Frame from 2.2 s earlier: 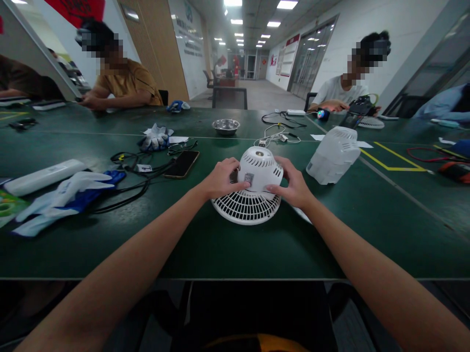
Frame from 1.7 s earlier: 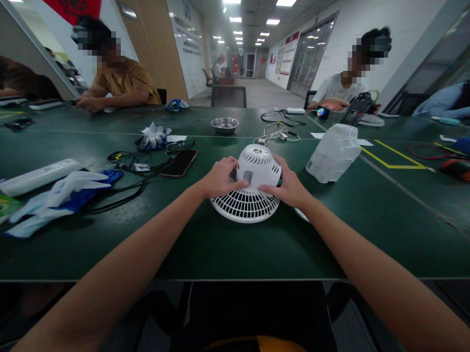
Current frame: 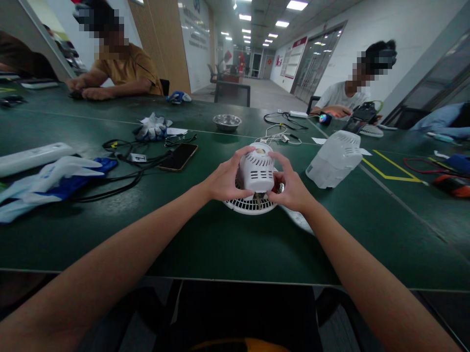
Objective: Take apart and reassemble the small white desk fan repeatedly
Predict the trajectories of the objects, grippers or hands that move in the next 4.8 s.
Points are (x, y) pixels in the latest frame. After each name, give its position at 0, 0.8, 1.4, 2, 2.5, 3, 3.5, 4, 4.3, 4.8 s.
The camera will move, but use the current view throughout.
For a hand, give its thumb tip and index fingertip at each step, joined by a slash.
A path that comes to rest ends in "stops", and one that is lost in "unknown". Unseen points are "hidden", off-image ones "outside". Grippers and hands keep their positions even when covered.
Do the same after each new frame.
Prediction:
round white fan grille with motor: (250, 201) (250, 184) (256, 176) (257, 166) (257, 170) stops
small white vented motor cover: (258, 168) (267, 160) (278, 152) (272, 166) (303, 156) (304, 168) stops
large white plastic fan housing: (335, 159) (335, 159) (335, 159) (335, 159) (335, 159) (338, 155) (333, 155) (351, 134) (316, 147) (339, 151)
left hand: (252, 194)/(254, 148) (229, 156)/(230, 156) (219, 147)/(230, 153) (241, 166)/(239, 166) (241, 167)/(237, 167) stops
right hand: (265, 194)/(268, 154) (272, 178)/(282, 149) (280, 169)/(295, 150) (282, 163)/(269, 169) (294, 167)/(312, 151) (326, 159)/(346, 142) (314, 169)/(338, 164) (324, 154)/(354, 149) (302, 162)/(322, 156) (325, 161)/(353, 156)

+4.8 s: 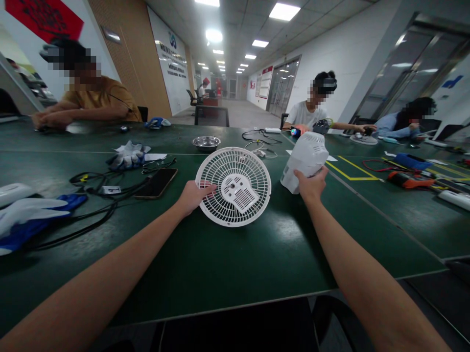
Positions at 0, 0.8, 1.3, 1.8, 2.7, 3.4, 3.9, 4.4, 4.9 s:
round white fan grille with motor: (234, 187) (233, 187) (234, 187) (233, 187) (235, 186) (235, 186) (232, 183) (232, 194) (227, 202)
large white plastic fan housing: (305, 162) (306, 164) (306, 162) (310, 157) (298, 170) stops
left hand: (216, 187)/(215, 186) (216, 187)/(215, 186) (216, 186)/(215, 185) (216, 187)/(215, 185) (216, 187)/(215, 187) (216, 186)/(215, 187) (215, 185)/(214, 185) (195, 167)/(213, 181) (210, 181)/(214, 183)
right hand: (296, 172)/(317, 165) (308, 167)/(325, 160) (306, 166)/(325, 158) (313, 162)/(337, 152) (265, 186)/(277, 176) (254, 186)/(251, 189) (250, 185)/(243, 190) (253, 189)/(269, 177) (250, 194)/(256, 177)

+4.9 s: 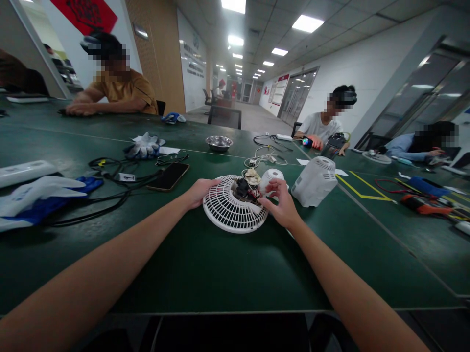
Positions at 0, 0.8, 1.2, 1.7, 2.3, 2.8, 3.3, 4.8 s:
round white fan grille with motor: (236, 203) (237, 204) (237, 209) (237, 210) (236, 219) (236, 220) (236, 219) (241, 220)
small white vented motor cover: (272, 181) (275, 181) (252, 181) (249, 184) (250, 190) stops
left hand: (222, 181)/(225, 184) (223, 180)/(221, 175) (228, 189)/(236, 183) (228, 189)/(236, 178) (236, 202)/(239, 187) (240, 206)/(240, 189) (241, 204)/(239, 188) (242, 214)/(246, 173)
right hand: (261, 199)/(269, 183) (286, 179)/(286, 179) (257, 197)/(271, 174) (258, 198)/(266, 175) (256, 207)/(260, 179) (255, 206)/(258, 181) (252, 206)/(260, 178) (257, 216)/(257, 180)

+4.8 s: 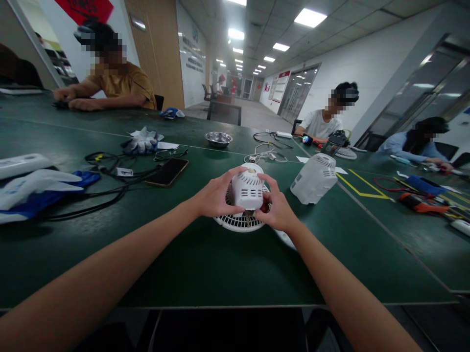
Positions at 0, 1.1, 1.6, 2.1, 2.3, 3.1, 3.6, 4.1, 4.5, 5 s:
round white fan grille with motor: (240, 216) (239, 195) (247, 187) (248, 187) (242, 183) (237, 180) stops
small white vented motor cover: (248, 188) (262, 177) (259, 186) (279, 183) (286, 182) (284, 187) (284, 187) hidden hidden hidden
large white plastic fan housing: (314, 179) (314, 179) (314, 179) (314, 179) (314, 179) (314, 173) (327, 156) (303, 166) (317, 171) (319, 173)
left hand: (241, 210)/(245, 169) (212, 164)/(221, 168) (231, 180)/(229, 180) (231, 181)/(228, 180) (227, 180)/(223, 178) (222, 178)/(219, 176) stops
right hand: (256, 212)/(256, 176) (263, 194)/(273, 171) (271, 182)/(258, 188) unknown

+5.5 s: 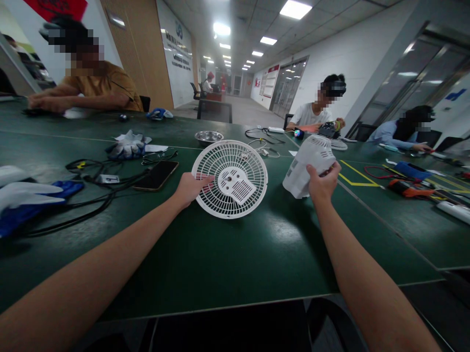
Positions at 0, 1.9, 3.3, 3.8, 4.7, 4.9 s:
round white fan grille with motor: (230, 179) hidden (226, 202) stops
small white vented motor cover: hidden hidden (257, 167) (243, 172) (240, 181) (240, 181)
large white plastic fan housing: (310, 165) (303, 173) stops
left hand: (214, 178)/(212, 176) (207, 170)/(213, 174) (211, 178)/(216, 179) stops

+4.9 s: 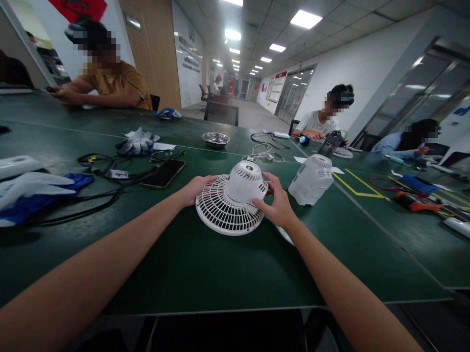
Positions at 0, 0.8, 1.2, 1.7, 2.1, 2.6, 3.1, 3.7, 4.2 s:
round white fan grille with motor: (230, 205) (232, 208) (229, 216) (229, 216) (228, 217) (228, 216) (236, 214) (237, 218) (237, 219)
left hand: (218, 178)/(223, 179) (229, 188)/(232, 171) (235, 203)/(235, 184) (235, 202)/(235, 185) (236, 205)/(237, 182) (235, 205)/(237, 182) (233, 204)/(237, 167) (239, 211)/(242, 168) (239, 211)/(241, 170)
right hand: (253, 200)/(261, 174) (253, 198)/(261, 172) (252, 204)/(257, 174) (249, 205)/(257, 172) (248, 207)/(256, 172) (247, 206)/(256, 172) (252, 207)/(262, 172) (254, 213)/(256, 173) (252, 213)/(254, 176)

